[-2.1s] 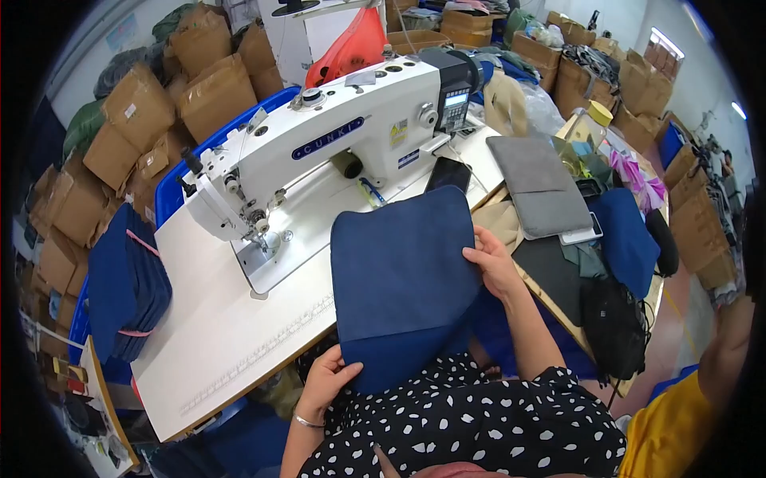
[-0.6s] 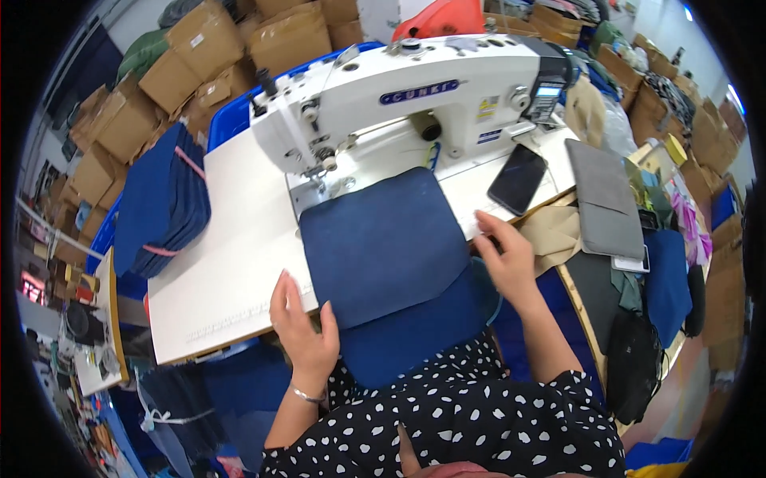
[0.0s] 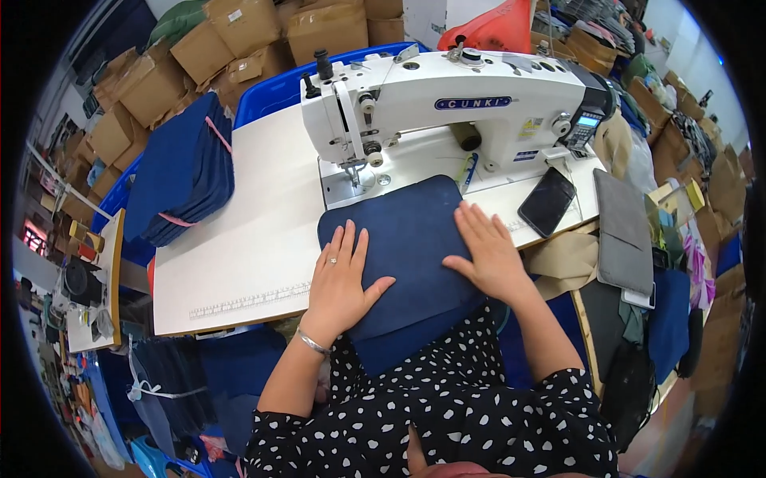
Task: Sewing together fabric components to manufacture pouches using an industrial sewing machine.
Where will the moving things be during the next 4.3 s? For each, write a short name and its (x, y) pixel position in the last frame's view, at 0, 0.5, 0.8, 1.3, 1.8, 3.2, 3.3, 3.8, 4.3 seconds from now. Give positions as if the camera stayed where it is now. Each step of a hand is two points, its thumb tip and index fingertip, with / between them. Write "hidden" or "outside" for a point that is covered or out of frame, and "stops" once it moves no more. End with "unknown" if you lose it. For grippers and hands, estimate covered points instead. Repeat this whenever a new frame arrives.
navy sewn pouch panel with pocket: (405, 269) (397, 270) (396, 262) (337, 300) (240, 376) stops
left hand: (388, 280)/(363, 231) (373, 289)/(348, 241) (371, 279)/(344, 235) (324, 318)/(327, 311) (295, 422)/(305, 410) (185, 202)/(184, 194) (188, 199)/(186, 190) (184, 204)/(184, 204) (181, 203)/(183, 203)
right hand: (443, 263)/(461, 211) (437, 216)/(443, 182) (439, 233)/(432, 199) (403, 261)/(389, 229) (394, 244)/(383, 221) (385, 274)/(378, 246) stops

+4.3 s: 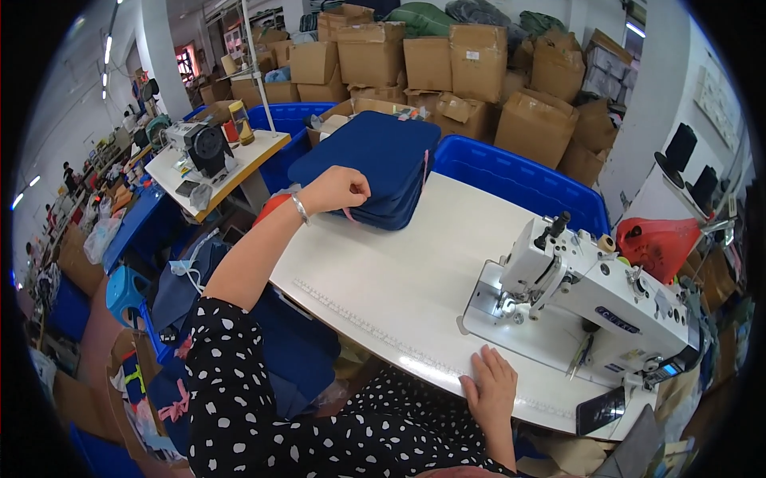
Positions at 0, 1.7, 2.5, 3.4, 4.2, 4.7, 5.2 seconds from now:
blue rounded fabric panel: (371, 153) (422, 311) (445, 348) hidden (446, 348) stops
left hand: (361, 198)/(362, 197) (410, 359)/(430, 334) (451, 370)/(473, 333) unknown
right hand: (463, 380)/(476, 358) (484, 371)/(501, 346) (524, 352)/(537, 317) (520, 350)/(535, 315) (513, 423)/(482, 411) (522, 352)/(527, 317) (522, 346)/(532, 309)

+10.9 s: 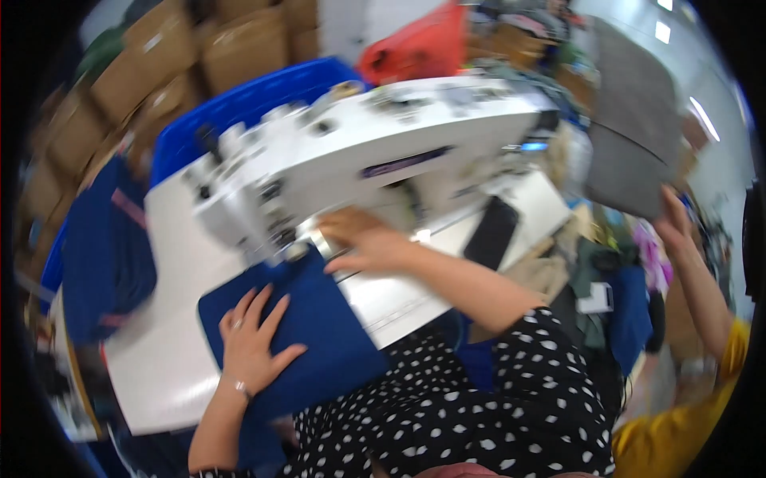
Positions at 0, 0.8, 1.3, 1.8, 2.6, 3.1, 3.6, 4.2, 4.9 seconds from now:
blue rounded fabric panel: (291, 335) (291, 335) (302, 309) (305, 302) (281, 332) (324, 308) (338, 310) (329, 276) (211, 336)
dark navy pocket fabric piece: hidden hidden hidden outside hidden (240, 370) (257, 364) (279, 342) (290, 350)
left hand: (303, 351)/(283, 301) (284, 374)/(267, 331) (116, 434)/(109, 427) outside unknown
right hand: (330, 273)/(317, 229) (320, 277)/(301, 242) (355, 245)/(335, 229) (357, 235)/(339, 221) (329, 268)/(308, 239) (338, 267)/(320, 236) (338, 274)/(321, 243) (341, 333)/(322, 305) (330, 293)/(328, 267)

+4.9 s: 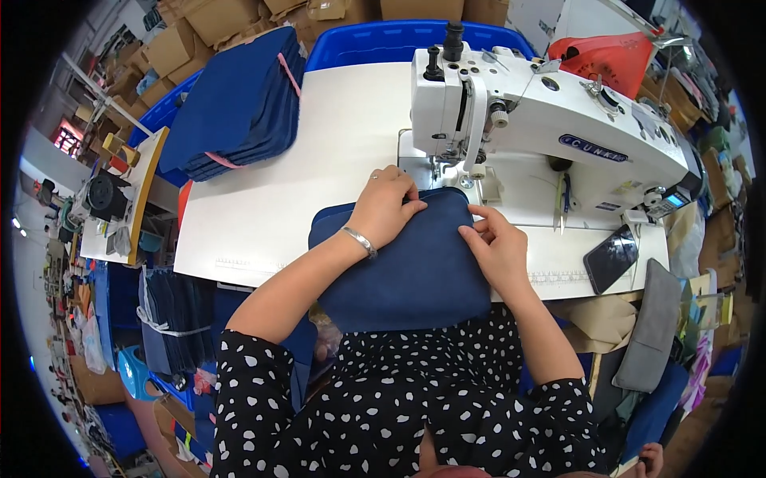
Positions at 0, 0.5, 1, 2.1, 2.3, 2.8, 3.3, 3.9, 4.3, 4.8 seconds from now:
blue rounded fabric panel: (326, 217) (325, 232) (323, 241) (324, 245) (317, 242) (343, 311) (360, 318) (359, 321) (353, 317) (355, 314)
dark navy pocket fabric piece: (401, 263) (406, 266) (408, 273) (419, 274) (416, 272) (351, 248) (365, 249) (364, 249) (361, 237) (361, 230)
left hand: (420, 202)/(409, 197) (424, 215)/(412, 207) (425, 226)/(418, 218) (421, 228)/(425, 221) (413, 228)/(417, 222) (383, 178)/(379, 177) (402, 190)/(397, 187) (429, 191)/(420, 187) (426, 176)/(422, 171) (426, 171)/(423, 165)
right hand: (461, 232)/(469, 209) (463, 228)/(474, 217) (478, 233)/(485, 238) (478, 237)/(487, 244) (471, 238)/(485, 244) (417, 225)/(427, 223) (446, 231)/(438, 220) (452, 225)/(442, 213) (455, 220)/(439, 202) (454, 216)/(440, 195)

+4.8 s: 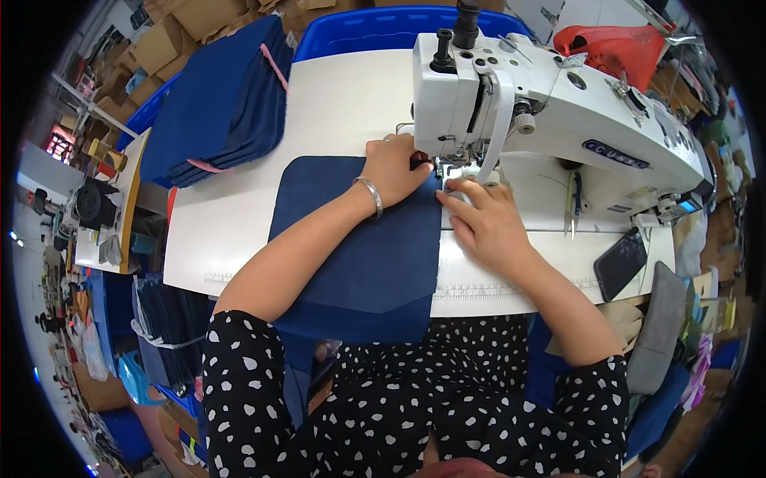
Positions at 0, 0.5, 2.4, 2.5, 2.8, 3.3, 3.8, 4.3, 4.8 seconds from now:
blue rounded fabric panel: (353, 325) (355, 324) (368, 341) (368, 339) (360, 328) (354, 304) (359, 269) (362, 239) (367, 242)
dark navy pocket fabric piece: (357, 237) (347, 233) (352, 232) (352, 231) (353, 218) (357, 192) (355, 165) (358, 143) (355, 144)
left hand: (426, 169)/(422, 162) (426, 251)/(435, 217) (399, 306)/(422, 293) (399, 306)/(422, 293) (402, 290)/(427, 275) (407, 256)/(431, 237) (407, 218)/(429, 202) (405, 189)/(432, 175) (413, 192)/(431, 176)
right hand: (458, 219)/(442, 196) (457, 283)/(439, 261) (443, 330)/(434, 319) (444, 330)/(435, 319) (446, 315)/(438, 300) (446, 282)/(444, 263) (445, 251)/(444, 228) (448, 249)/(445, 223) (451, 246)/(449, 223)

